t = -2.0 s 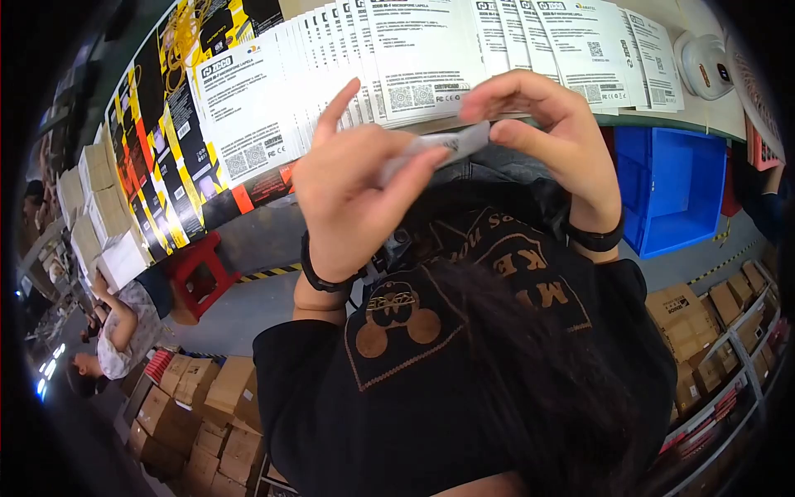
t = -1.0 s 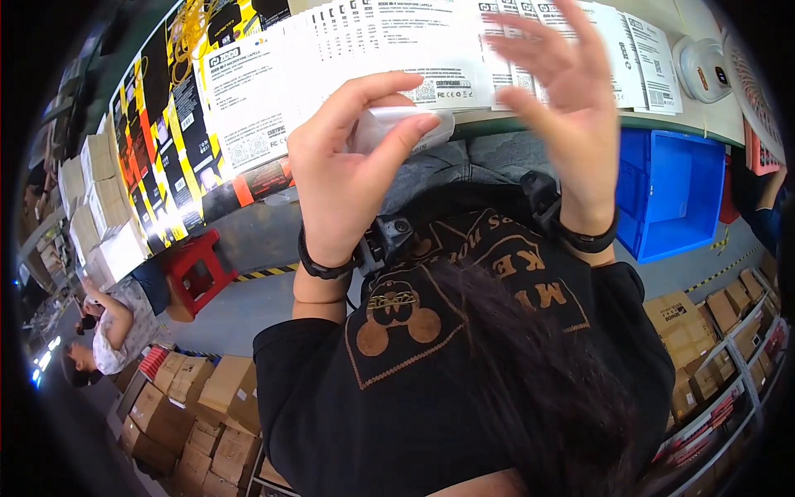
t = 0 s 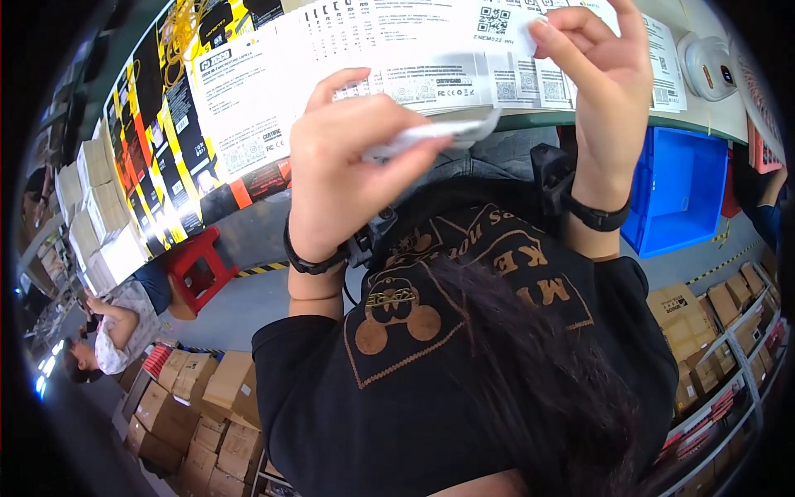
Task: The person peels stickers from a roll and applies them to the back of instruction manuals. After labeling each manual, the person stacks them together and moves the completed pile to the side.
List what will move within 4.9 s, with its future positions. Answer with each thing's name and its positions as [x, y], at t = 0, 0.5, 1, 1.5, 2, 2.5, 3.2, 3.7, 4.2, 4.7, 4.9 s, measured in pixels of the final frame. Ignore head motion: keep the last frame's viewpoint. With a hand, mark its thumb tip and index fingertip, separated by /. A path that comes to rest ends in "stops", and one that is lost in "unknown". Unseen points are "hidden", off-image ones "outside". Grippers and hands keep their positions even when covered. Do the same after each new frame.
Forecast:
white strip of QR stickers: [435, 134] [453, 172] [458, 175] [455, 181] [450, 178] [447, 177] [445, 176] [447, 188] [436, 180] [415, 119] [426, 122]
QR code sticker: hidden hidden hidden [379, 17] [464, 33] [437, 45] [430, 49] [432, 46] hidden hidden hidden
QR code sticker: [502, 25] [450, 43] [440, 47] hidden hidden hidden hidden hidden hidden hidden hidden
white printed manual: hidden hidden hidden hidden [421, 52] [421, 52] [421, 52] [421, 52] [521, 49] hidden hidden
left hand: [437, 132]/[420, 125] [444, 170]/[439, 170] [436, 174]/[436, 172] [431, 181]/[431, 179] [438, 177]/[443, 173] [435, 175]/[440, 174] [433, 176]/[437, 175] [434, 183]/[435, 184] [437, 174]/[438, 172] [415, 117]/[411, 71] [424, 114]/[418, 65]
right hand: [534, 28]/outside [476, 40]/outside [467, 46]/outside [410, 105]/[390, 30] [483, 42]/[494, 23] [461, 46]/[463, 43] [448, 58]/[465, 41] [444, 32]/[456, 2] [486, 86]/[482, 36] [439, 117]/[438, 104] [443, 99]/[438, 89]

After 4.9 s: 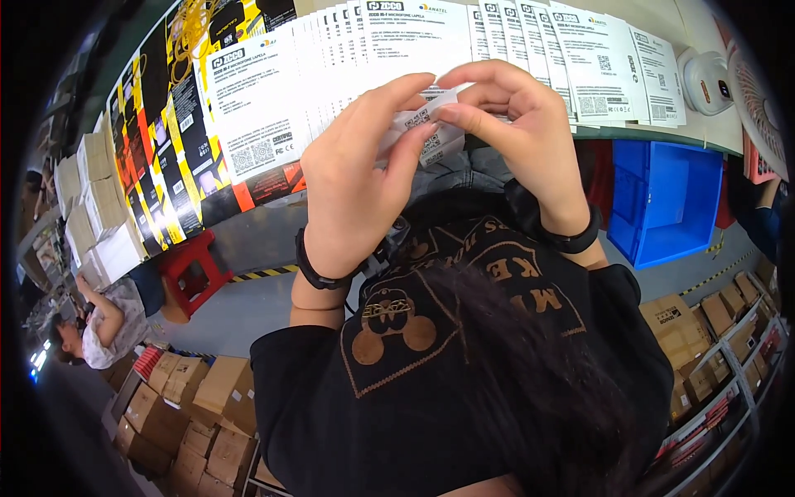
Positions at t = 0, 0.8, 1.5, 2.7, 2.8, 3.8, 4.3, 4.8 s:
white strip of QR stickers: [429, 134] [401, 131] [432, 160] [428, 180] stops
QR code sticker: [426, 112] [450, 17] hidden hidden [346, 24] [440, 46] [422, 63] [415, 65]
QR code sticker: hidden [421, 113] [434, 61] hidden hidden hidden hidden hidden
left hand: [427, 127]/[423, 80] [418, 122]/[400, 105] [435, 156]/[426, 150] [437, 176]/[418, 170] [435, 175]/[416, 170] [437, 173]/[418, 170] [430, 173]/[416, 167] [428, 172]/[414, 166]
right hand: [445, 113]/[441, 102] [456, 120]/[462, 36] [455, 52]/outside [399, 72]/[385, 6] [392, 104]/[371, 34] [466, 56]/[470, 38] [441, 62]/[443, 59] [427, 74]/[458, 66]

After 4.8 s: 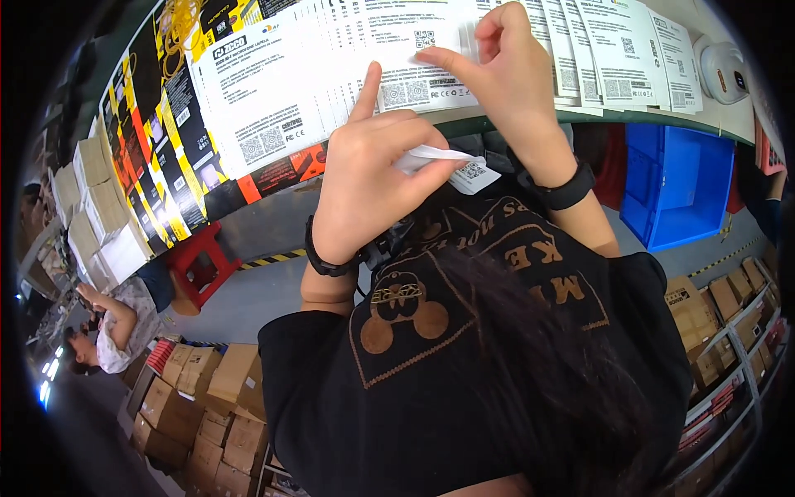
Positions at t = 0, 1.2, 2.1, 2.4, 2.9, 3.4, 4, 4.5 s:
white strip of QR stickers: [445, 162] [389, 129] [422, 129] [412, 121] [398, 123] [426, 123] [430, 130] [429, 139]
QR code sticker: hidden [453, 111] [476, 89] hidden hidden hidden hidden hidden
QR code sticker: hidden hidden [454, 108] [430, 85] [410, 104] [419, 92] [492, 21] [427, 42]
left hand: [447, 155]/[432, 150] [407, 122]/[387, 107] [454, 121]/[426, 93] [428, 116]/[401, 96] [411, 116]/[395, 98] [418, 99]/[406, 88] [434, 111]/[419, 111] [431, 131]/[425, 130]
right hand: [441, 51]/[474, 43] [471, 125]/[464, 105] [565, 120]/[584, 93] [474, 85]/[488, 51] [465, 93]/outside [451, 97]/outside [513, 9]/outside [450, 30]/outside

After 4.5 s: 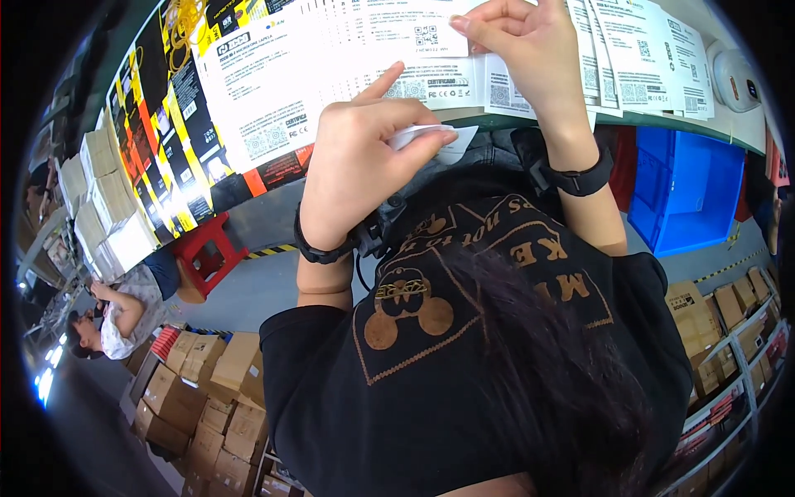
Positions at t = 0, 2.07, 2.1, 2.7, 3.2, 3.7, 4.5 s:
white strip of QR stickers: [435, 138] [422, 154] [423, 154] [437, 161] stops
QR code sticker: hidden [354, 13] [365, 12] [439, 21] [429, 34] [426, 36] [423, 39]
white printed manual: [420, 43] [431, 43] [441, 43] hidden hidden hidden hidden
left hand: [437, 130]/[432, 129] [433, 150]/[420, 152] [432, 150]/[419, 153] [437, 152]/[421, 156] [434, 155]/[420, 159] [432, 156]/[418, 161] [439, 153]/[422, 160]
right hand: [459, 27]/outside [393, 101]/[356, 44] [402, 100]/[371, 37] [460, 34]/[463, 27] [454, 38]/[453, 40] unknown

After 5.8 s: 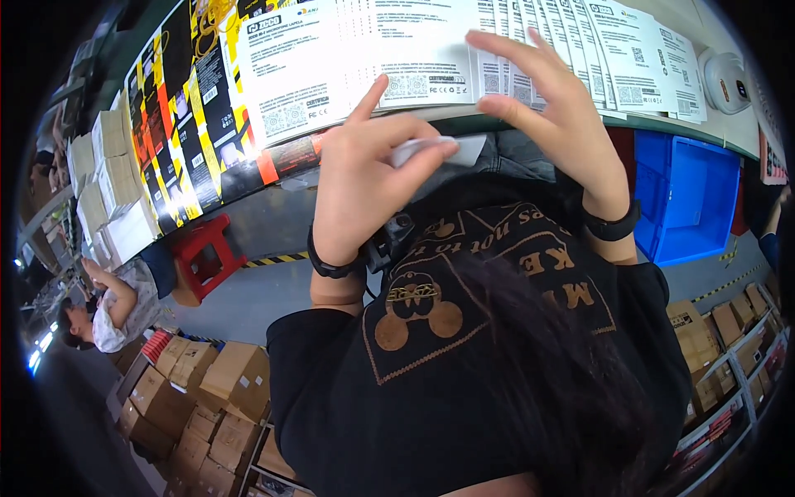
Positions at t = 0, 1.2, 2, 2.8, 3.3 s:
white strip of QR stickers: [442, 149] [415, 101] [437, 124] [443, 127] [445, 128]
QR code sticker: hidden [413, 76] [458, 29] [435, 41] [430, 45]
left hand: [443, 141]/[431, 144] [426, 71]/[404, 46] [447, 122]/[433, 119] stops
right hand: [488, 88]/[473, 41] [448, 80]/outside [485, 22]/outside [456, 35]/outside [456, 38]/outside

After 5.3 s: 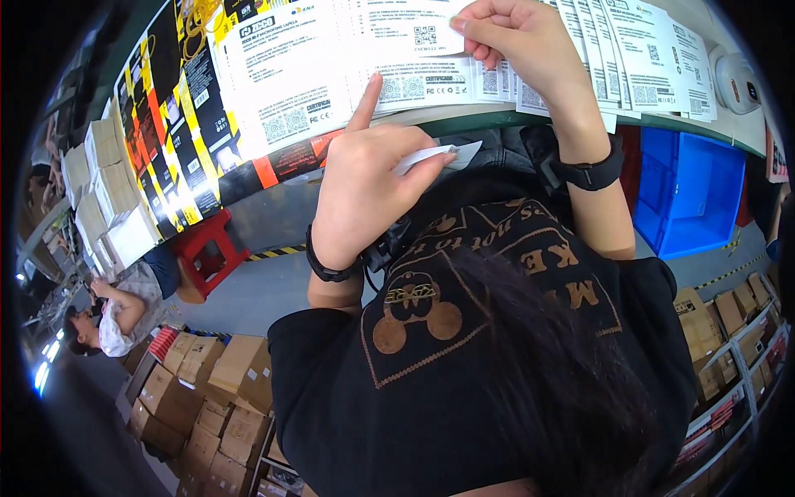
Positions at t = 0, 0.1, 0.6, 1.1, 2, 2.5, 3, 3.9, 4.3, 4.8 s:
white strip of QR stickers: [441, 155] [441, 156] [445, 154] [428, 159] [430, 100] [429, 112] [448, 113] [434, 127] stops
QR code sticker: hidden hidden hidden hidden [465, 26] outside hidden hidden hidden hidden
QR code sticker: hidden hidden hidden hidden [454, 71] [430, 91] [476, 75] [430, 40] stops
white printed manual: [419, 43] [419, 43] [419, 43] [461, 34] hidden hidden hidden hidden hidden hidden
left hand: [440, 152]/[427, 154] [441, 152]/[428, 154] [443, 151]/[430, 153] [438, 156]/[423, 156] [426, 111]/[408, 92] [426, 75]/[405, 42] [456, 105]/[428, 98] [437, 118]/[417, 123] [433, 118]/[416, 130] [441, 117]/[419, 125]
right hand: [454, 27]/[455, 33] [451, 27]/[455, 34] [463, 25]/[491, 17] [435, 97]/[409, 35] [480, 60]/outside [470, 106]/outside [506, 57]/outside [450, 35]/outside [450, 34]/outside [488, 17]/outside

